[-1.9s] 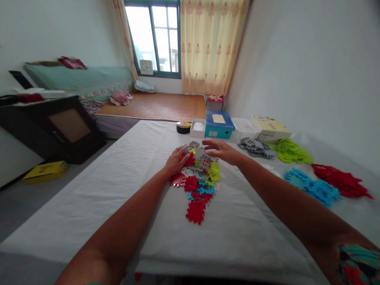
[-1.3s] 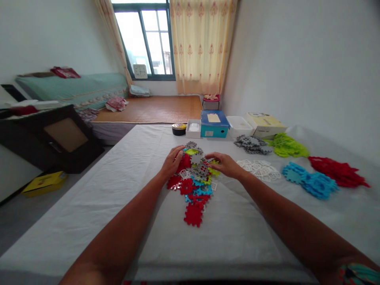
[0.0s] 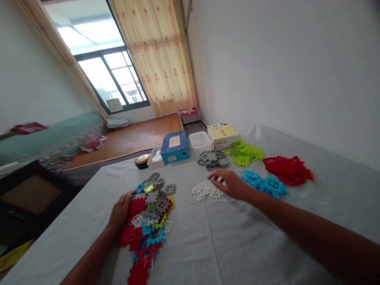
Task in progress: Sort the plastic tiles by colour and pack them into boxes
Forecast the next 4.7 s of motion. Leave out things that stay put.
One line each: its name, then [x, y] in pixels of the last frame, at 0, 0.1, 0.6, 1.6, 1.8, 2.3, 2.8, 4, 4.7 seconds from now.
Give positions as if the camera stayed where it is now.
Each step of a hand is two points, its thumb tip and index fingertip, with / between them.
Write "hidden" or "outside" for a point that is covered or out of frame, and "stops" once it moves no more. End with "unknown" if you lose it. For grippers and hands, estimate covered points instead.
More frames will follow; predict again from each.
red solid tile: [138, 274] [138, 274] [138, 274] [138, 274] [138, 274] [147, 240] [146, 234] stops
lime green frame tile: hidden hidden hidden hidden hidden hidden [163, 212] [212, 179] hidden
grey perforated tile: [163, 205] [163, 205] [163, 205] [163, 205] [163, 205] [163, 205] [163, 205] [163, 205] [172, 201]
left hand: [132, 196]/[137, 193] [132, 195]/[138, 194] [135, 195]/[141, 196] stops
right hand: [217, 180]/[212, 178] [208, 217]/[201, 218] [215, 228]/[208, 233] unknown

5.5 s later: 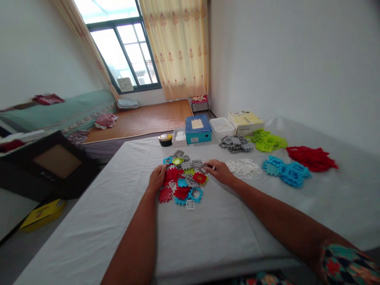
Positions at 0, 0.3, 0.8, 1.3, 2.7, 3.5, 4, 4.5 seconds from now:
grey perforated tile: [204, 169] [228, 152] hidden hidden hidden hidden hidden hidden
grey patterned tile: hidden hidden hidden hidden [196, 178] [200, 173] [225, 148] hidden
right hand: [206, 167]/[204, 165] [229, 150]/[229, 148] [222, 155]/[217, 152] [203, 181]/[199, 174] [234, 167]/[230, 163] [206, 171]/[204, 169] [230, 147]/[232, 147] [213, 164]/[210, 160]

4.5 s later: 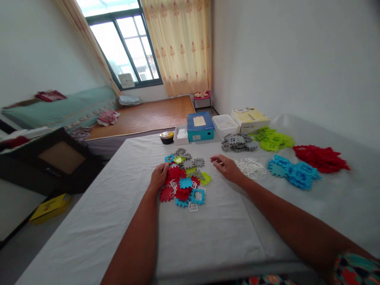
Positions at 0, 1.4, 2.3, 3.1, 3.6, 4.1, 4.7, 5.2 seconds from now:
grey toothed tile: [197, 175] [227, 147] hidden hidden hidden hidden hidden hidden
lime green solid tile: [205, 179] [205, 179] [204, 177] [233, 148] [268, 138] hidden hidden hidden
lime green solid tile: [191, 172] [191, 172] [191, 172] [191, 172] [191, 172] [192, 172] [202, 174] [230, 154]
right hand: [215, 163]/[212, 159] [231, 149]/[232, 148] [205, 186]/[200, 174] [237, 144]/[235, 145] [265, 139]/[268, 131] [199, 186]/[192, 178] [207, 179]/[206, 179] [232, 150]/[231, 148]

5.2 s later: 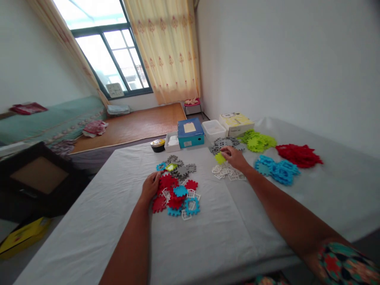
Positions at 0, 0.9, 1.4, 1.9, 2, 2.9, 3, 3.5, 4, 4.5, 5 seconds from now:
lime green solid tile: [220, 158] [250, 157] [248, 154] [259, 139] hidden hidden hidden hidden hidden hidden hidden
blue solid tile: [180, 192] [180, 192] [180, 192] [180, 192] [180, 192] [180, 192] [180, 192] [180, 192] [180, 192] [183, 193] [198, 182]
blue frame tile: [192, 207] [192, 207] [192, 207] [192, 207] [192, 207] [200, 190] [200, 190] [200, 190] [200, 190] [201, 191] [204, 191]
right hand: [222, 154]/[221, 152] [253, 145]/[250, 139] [246, 157]/[246, 150] [257, 141]/[261, 132] [254, 142]/[255, 132] [199, 186]/[194, 182] [205, 176]/[200, 172] [255, 152]/[247, 148] [250, 146]/[247, 143] [199, 198]/[192, 184] [200, 188]/[196, 185]

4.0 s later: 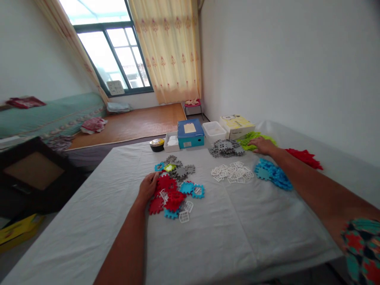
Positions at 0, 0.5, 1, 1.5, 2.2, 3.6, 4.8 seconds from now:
blue solid tile: [187, 188] [188, 187] [195, 185] [266, 157] hidden hidden hidden
red solid tile: hidden hidden [190, 190] [190, 190] [190, 190] [190, 190] [306, 158]
right hand: [250, 149]/[247, 146] [197, 200]/[190, 186] [198, 189]/[194, 187] [268, 154]/[265, 153] [202, 203]/[197, 191] [200, 201]/[193, 189] [300, 155]/[306, 153]

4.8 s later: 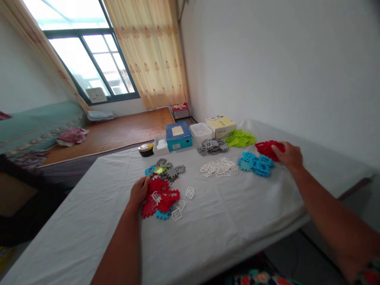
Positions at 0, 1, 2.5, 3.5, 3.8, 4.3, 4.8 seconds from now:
red frame tile: hidden [169, 192] [187, 199] [277, 145] hidden hidden hidden
red toothed tile: hidden hidden [161, 189] [161, 189] [161, 189] [163, 190] [199, 183]
right hand: [272, 146]/[277, 144] [171, 197]/[165, 189] [211, 178]/[205, 172] [272, 146]/[275, 142] [256, 144]/[257, 140] [166, 198]/[158, 187] [201, 191]/[194, 182]

